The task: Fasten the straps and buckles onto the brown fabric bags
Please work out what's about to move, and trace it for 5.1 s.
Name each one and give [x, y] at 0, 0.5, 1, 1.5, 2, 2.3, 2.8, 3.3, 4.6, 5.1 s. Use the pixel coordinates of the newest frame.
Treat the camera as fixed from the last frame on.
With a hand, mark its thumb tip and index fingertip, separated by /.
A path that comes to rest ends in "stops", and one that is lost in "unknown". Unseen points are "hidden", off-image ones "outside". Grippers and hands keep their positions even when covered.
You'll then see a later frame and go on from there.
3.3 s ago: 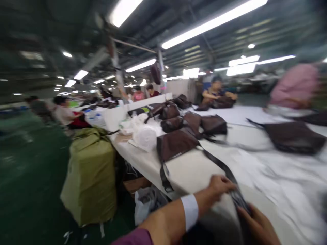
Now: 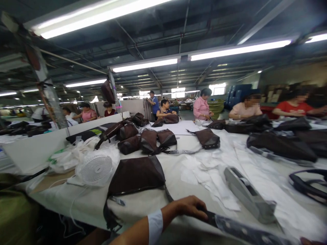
brown fabric bag with strap: [137, 175] [139, 174] [143, 177] [148, 181] [155, 179] [154, 182] [166, 190] [158, 184] [140, 181] [153, 183]
long clear plastic sleeve: [253, 233] [250, 224] [278, 229] [270, 223] [279, 238] outside outside outside outside outside
left hand: [209, 221]/[206, 218] [208, 208]/[206, 206] [210, 206]/[210, 198] [214, 218]/[210, 213] outside/[244, 214] outside [215, 237]/[221, 207] outside outside outside

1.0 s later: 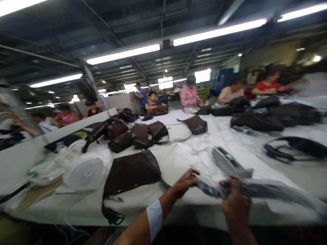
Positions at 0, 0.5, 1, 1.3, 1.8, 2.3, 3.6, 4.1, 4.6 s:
brown fabric bag with strap: [133, 172] [138, 174] [143, 172] [140, 174] [143, 177] [141, 174] [131, 172] [139, 175] [145, 174]
long clear plastic sleeve: [250, 190] [245, 186] [251, 196] [248, 204] [307, 219] [272, 216] [256, 229] [243, 215] [255, 227]
left hand: [198, 184]/[198, 177] [202, 193]/[199, 190] [226, 210]/[226, 184] [232, 216]/[230, 211] [204, 209]/[207, 183] [255, 226]/[252, 219] [257, 231]/[254, 223] [241, 210]/[246, 215] [242, 224]/[238, 226]
right hand: [226, 185]/[227, 182] [240, 179]/[236, 177] [242, 188]/[237, 182] [278, 198]/[264, 194] [309, 205]/[293, 205] [315, 215]/[298, 201] [311, 227]/[298, 221] [237, 206]/[234, 195] unknown

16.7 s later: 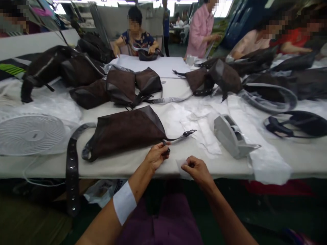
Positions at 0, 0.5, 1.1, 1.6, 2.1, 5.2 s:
small clear plastic sleeve: [184, 168] [179, 171] [175, 173] [173, 174] [171, 172] [164, 150]
left hand: [171, 147]/[170, 145] [170, 150]/[169, 149] [169, 153]/[168, 150] [169, 154]/[168, 152] [169, 156]/[169, 154] [168, 142]/[163, 147]
right hand: [183, 166]/[188, 169] [176, 165]/[181, 168] [171, 167]/[178, 170] [169, 166]/[178, 169] [168, 164]/[174, 167] [156, 139]/[160, 144]

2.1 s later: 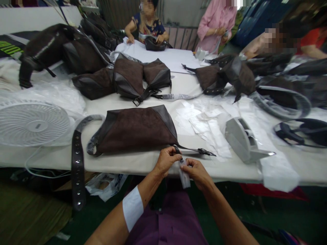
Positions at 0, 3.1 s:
small clear plastic sleeve: [184, 174] [176, 151]
left hand: [182, 157]/[181, 155] [181, 142]/[174, 148]
right hand: [180, 166]/[186, 169] [168, 139]/[173, 144]

